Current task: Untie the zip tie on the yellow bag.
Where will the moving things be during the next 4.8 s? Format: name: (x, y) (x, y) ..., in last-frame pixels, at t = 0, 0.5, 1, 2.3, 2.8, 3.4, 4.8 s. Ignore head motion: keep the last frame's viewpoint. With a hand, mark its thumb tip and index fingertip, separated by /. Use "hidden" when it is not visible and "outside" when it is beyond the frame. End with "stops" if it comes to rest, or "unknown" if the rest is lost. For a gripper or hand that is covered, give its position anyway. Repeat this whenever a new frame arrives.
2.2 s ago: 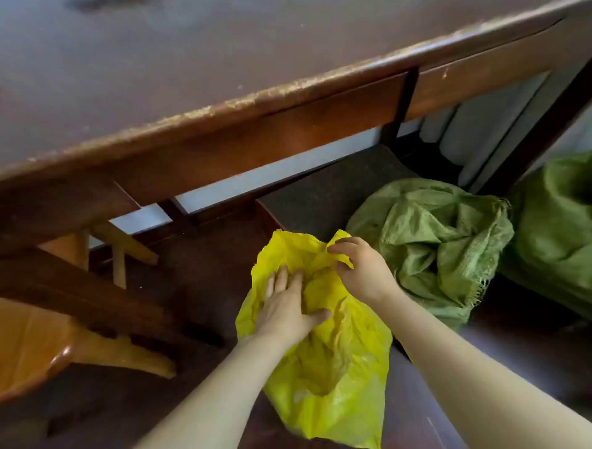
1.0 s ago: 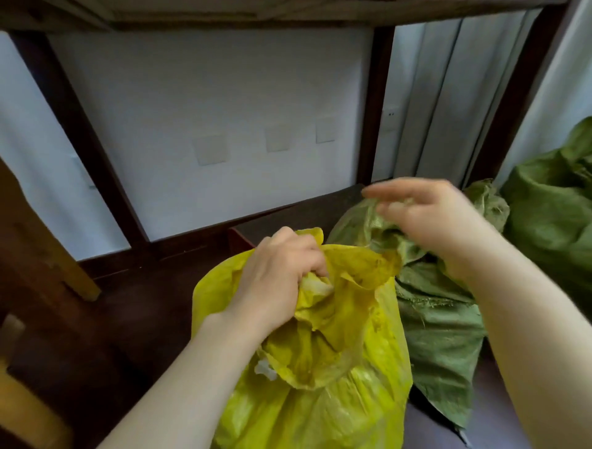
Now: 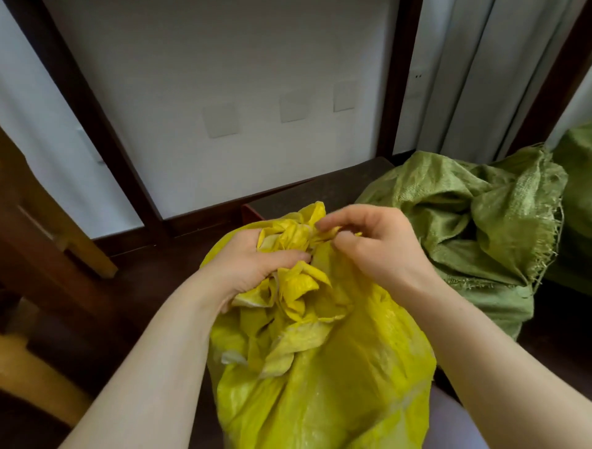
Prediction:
yellow woven bag: (319, 338) (330, 345) (334, 351) (344, 332) (343, 316) (355, 326) (369, 344)
white zip tie: hidden hidden hidden hidden (375, 241) (375, 241) (385, 229)
left hand: (311, 261)/(309, 249) (321, 271)/(321, 247) (329, 279)/(328, 249) (343, 315)/(341, 196) (322, 186)/(322, 188) (339, 172)/(342, 144) (403, 273)/(375, 214)
right hand: (334, 235)/(314, 223) (315, 271)/(321, 236) (333, 226)/(331, 234) (345, 232)/(338, 220) (368, 183)/(369, 155) (374, 189)/(398, 217) (391, 190)/(370, 184)

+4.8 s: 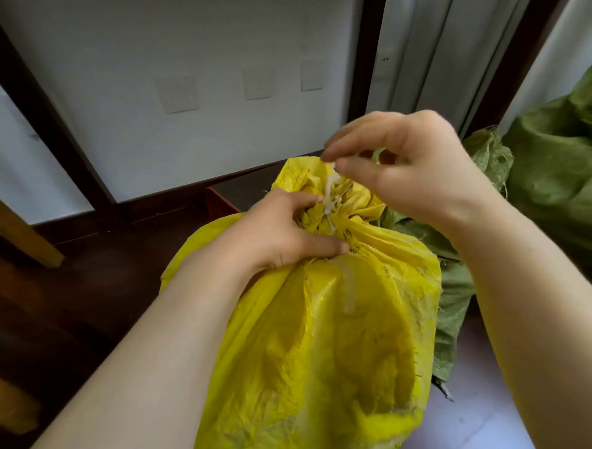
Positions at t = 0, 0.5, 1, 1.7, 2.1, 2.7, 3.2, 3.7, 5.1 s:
yellow woven bag: (319, 319) (317, 300) (325, 288) (319, 291) (322, 293) (315, 292) stops
white zip tie: (329, 199) (327, 207) (335, 219) (325, 214) (327, 214) (316, 209) (316, 212) (323, 213) (334, 209)
left hand: (353, 247)/(330, 190) (340, 209)/(340, 190) (341, 219)/(345, 213) (327, 213)/(331, 208) (328, 207)/(328, 203) (318, 205)/(319, 198) (317, 209)/(318, 203) (321, 212)/(321, 206) (327, 217)/(328, 208)
right hand: (338, 160)/(318, 152) (329, 209)/(325, 211) (334, 217)/(338, 218) (325, 207)/(318, 209) (330, 211)/(328, 216) (322, 202)/(317, 205) (322, 203)/(315, 203) (328, 213)/(325, 210) (343, 197)/(336, 204)

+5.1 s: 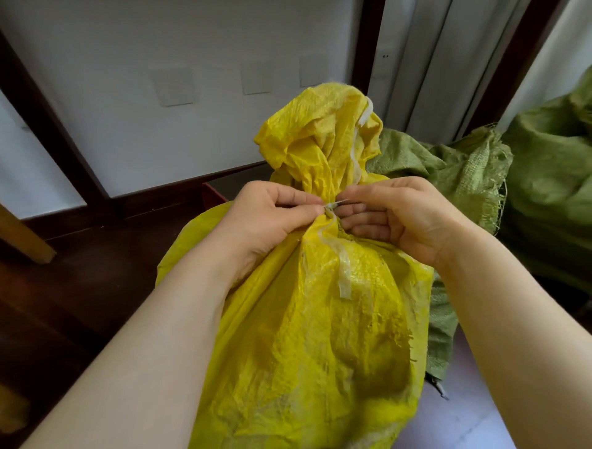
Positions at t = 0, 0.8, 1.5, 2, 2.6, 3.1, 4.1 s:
yellow woven bag: (314, 292) (318, 292) (316, 287) (320, 288) (319, 295) (316, 298) (325, 236)
white zip tie: (333, 205) (331, 205) (329, 205) (334, 204) (338, 204) (337, 202) (423, 52)
left hand: (325, 213)/(327, 204) (334, 210)/(331, 204) (337, 204)/(339, 196) (343, 205)/(338, 197) (341, 203)/(340, 191) (336, 202)/(336, 195) (372, 87)/(355, 93)
right hand: (342, 192)/(335, 199) (336, 203)/(334, 202) (330, 196)/(328, 211) (335, 195)/(335, 209) (335, 191)/(337, 203) (340, 211)/(334, 206) outside

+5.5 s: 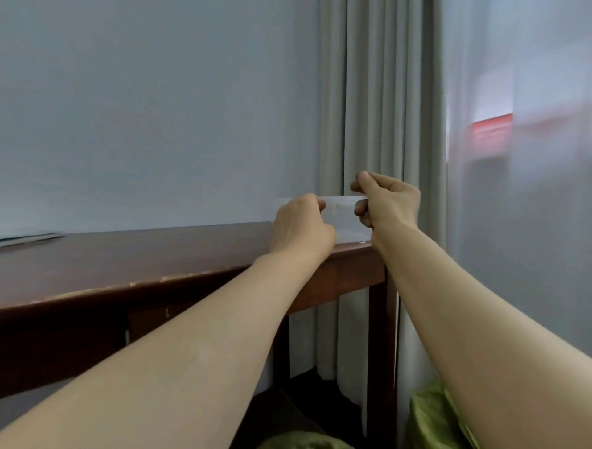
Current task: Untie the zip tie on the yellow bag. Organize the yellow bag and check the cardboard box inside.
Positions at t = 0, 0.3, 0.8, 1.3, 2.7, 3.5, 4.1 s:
left hand: (315, 224)/(319, 196) (249, 339)/(282, 313) outside outside outside outside outside
right hand: (363, 178)/(357, 179) (295, 273)/(287, 281) outside outside outside outside outside

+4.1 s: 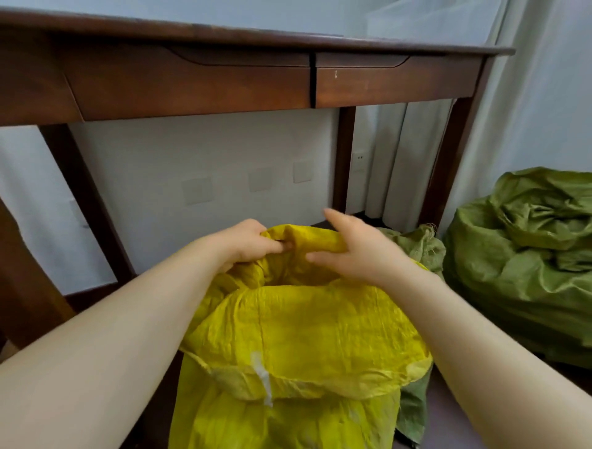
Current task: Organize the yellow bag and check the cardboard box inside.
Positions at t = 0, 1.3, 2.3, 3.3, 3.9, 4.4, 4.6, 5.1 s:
yellow woven bag: (301, 347) (299, 375) (299, 350) (312, 356) (316, 376) (329, 380) (327, 376) (339, 395)
left hand: (297, 245)/(283, 257) (212, 270)/(199, 282) (332, 316)/(313, 322) (360, 234)/(341, 228) (330, 246)/(316, 265) (248, 295)/(266, 252) (248, 307)/(242, 293) (267, 272)/(267, 276)
right hand: (307, 250)/(318, 214) (378, 348)/(380, 320) (387, 249)/(386, 245) (353, 255)/(353, 270) (325, 270)/(328, 233) (362, 256)/(357, 245) (386, 263)/(378, 254) (287, 346)/(303, 310)

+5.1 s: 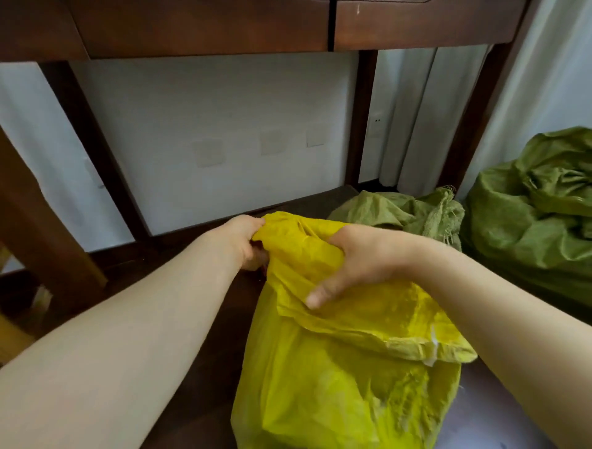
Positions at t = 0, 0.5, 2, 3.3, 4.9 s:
yellow woven bag: (347, 338) (329, 352) (309, 359) (273, 365) (282, 351)
left hand: (278, 227)/(278, 231) (239, 245)/(232, 249) (311, 342)/(326, 307) (291, 227)/(287, 245) (226, 238)/(213, 253)
right hand: (298, 291)/(314, 262) (350, 330)/(339, 264) (361, 250)/(344, 250) (330, 245)/(334, 240) (348, 266)/(337, 264)

